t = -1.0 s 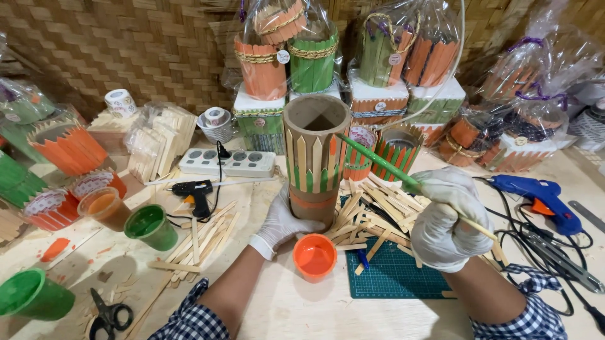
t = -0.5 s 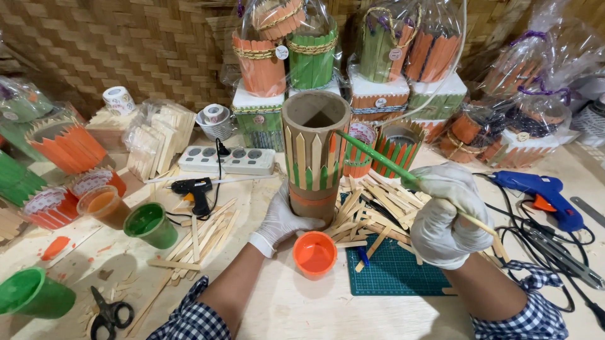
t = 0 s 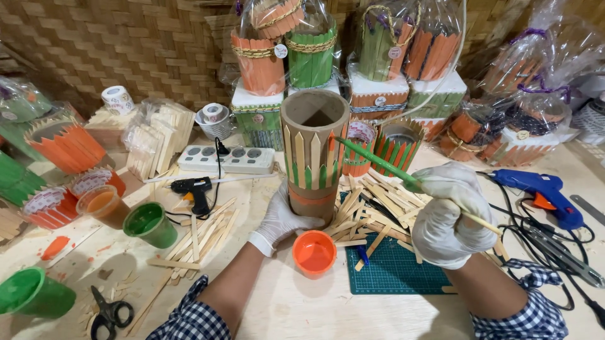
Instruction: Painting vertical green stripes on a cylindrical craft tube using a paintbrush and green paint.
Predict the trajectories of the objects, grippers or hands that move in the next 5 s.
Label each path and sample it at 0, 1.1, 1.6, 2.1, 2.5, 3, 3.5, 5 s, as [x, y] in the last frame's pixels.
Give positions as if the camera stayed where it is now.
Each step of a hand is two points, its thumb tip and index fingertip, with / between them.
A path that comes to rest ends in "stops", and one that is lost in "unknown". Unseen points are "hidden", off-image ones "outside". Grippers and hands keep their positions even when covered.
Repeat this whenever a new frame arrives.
green paintbrush with wooden end: [413, 182] [411, 187] [406, 184] [407, 185] [405, 190] [410, 195] [413, 193] [358, 224]
right hand: [445, 205]/[420, 186] [441, 209]/[414, 189] [430, 205]/[406, 191] [429, 200]/[409, 186] [437, 212]/[415, 193] [442, 213]/[452, 203] [446, 222]/[420, 199] [368, 211]/[371, 208]

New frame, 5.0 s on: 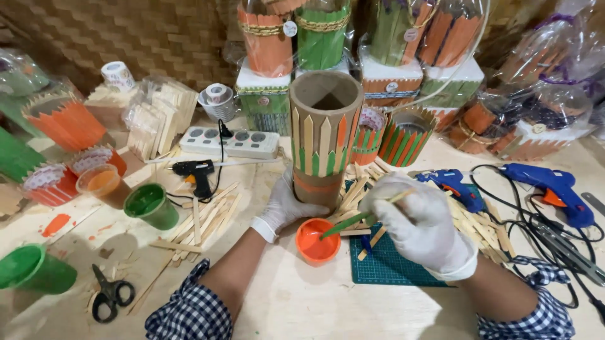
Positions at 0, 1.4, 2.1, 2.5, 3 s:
green paintbrush with wooden end: [365, 214] [340, 210] [336, 214] [348, 201] [431, 178]
right hand: [375, 201]/[381, 198] [340, 192]/[339, 206] [333, 203]/[334, 209] [354, 176]/[349, 189] [471, 179]/[455, 175]

